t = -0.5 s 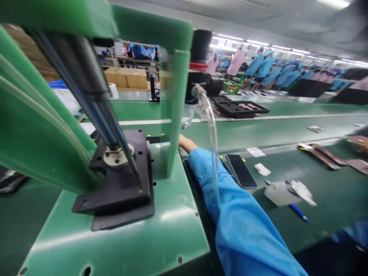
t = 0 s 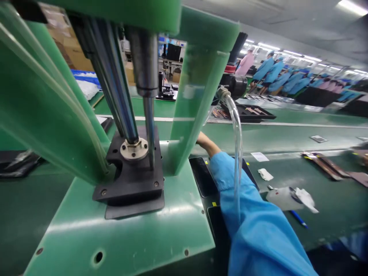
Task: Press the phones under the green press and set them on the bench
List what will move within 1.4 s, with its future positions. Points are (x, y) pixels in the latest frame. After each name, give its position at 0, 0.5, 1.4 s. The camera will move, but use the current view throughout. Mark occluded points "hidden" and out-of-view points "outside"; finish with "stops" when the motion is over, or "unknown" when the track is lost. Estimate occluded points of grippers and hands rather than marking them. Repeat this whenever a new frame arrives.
black smartphone: hidden (221, 167) (216, 173)

